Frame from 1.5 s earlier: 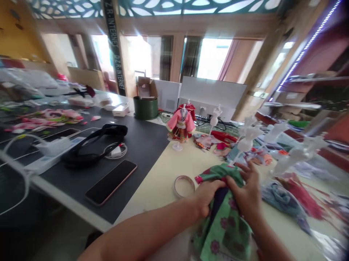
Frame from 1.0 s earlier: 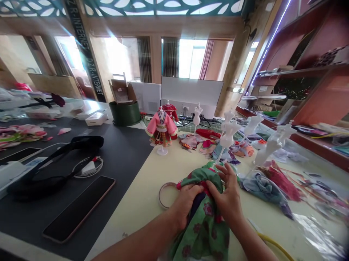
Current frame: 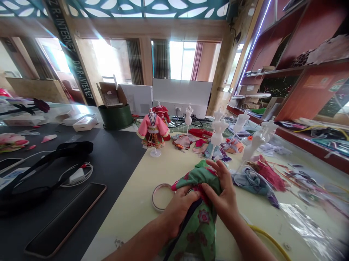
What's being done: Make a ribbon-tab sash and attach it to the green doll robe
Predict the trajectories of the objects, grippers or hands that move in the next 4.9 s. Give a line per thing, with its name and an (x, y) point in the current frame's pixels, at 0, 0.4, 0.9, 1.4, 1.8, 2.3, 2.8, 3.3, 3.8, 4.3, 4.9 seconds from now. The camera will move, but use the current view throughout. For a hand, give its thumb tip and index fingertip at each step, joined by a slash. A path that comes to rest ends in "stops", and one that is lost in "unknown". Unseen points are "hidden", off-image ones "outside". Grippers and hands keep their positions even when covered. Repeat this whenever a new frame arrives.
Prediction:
green floral doll robe on a mini mannequin: (197, 212) (195, 210) (186, 202) (184, 203) (181, 203) (192, 212) (190, 214) (196, 218) (202, 226) (205, 233) (208, 242)
left hand: (202, 191)/(206, 184) (199, 191)/(205, 185) (186, 178)/(185, 182) unknown
right hand: (205, 182)/(217, 160) (215, 175)/(212, 163) (220, 170)/(218, 166) (214, 186)/(208, 182) (233, 199)/(226, 194) (211, 205)/(211, 188) (206, 204)/(206, 186) (205, 199)/(204, 181) (206, 200)/(206, 183) (222, 212)/(211, 201) (219, 215)/(210, 205)

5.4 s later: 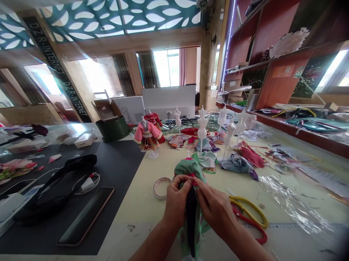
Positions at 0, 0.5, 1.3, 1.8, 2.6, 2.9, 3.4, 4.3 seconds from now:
green floral doll robe on a mini mannequin: (192, 204) (193, 197) (188, 191) (185, 188) stops
scissors with red and yellow handles: (240, 210) (240, 210) (242, 192) (216, 195) (204, 190) (204, 190) (204, 190) (208, 184)
right hand: (199, 192)/(192, 178) (232, 191)/(229, 188) (248, 204)/(238, 188) (217, 210)/(211, 188) (206, 194)/(200, 181) (205, 193)/(200, 179) (203, 194)/(200, 179) (208, 189)/(208, 174)

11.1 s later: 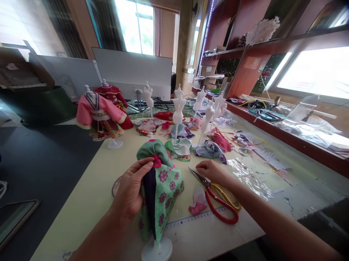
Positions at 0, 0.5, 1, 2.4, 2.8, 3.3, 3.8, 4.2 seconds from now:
green floral doll robe on a mini mannequin: (158, 188) (157, 188) (156, 188) (150, 181) (151, 182) (149, 182) (148, 187) (149, 185)
left hand: (154, 164)/(152, 158) (155, 164)/(153, 159) (156, 163)/(153, 159) (160, 175)/(140, 149) (160, 178)/(140, 152) (159, 180)/(139, 155) (160, 184)/(143, 159) (159, 178)/(138, 154)

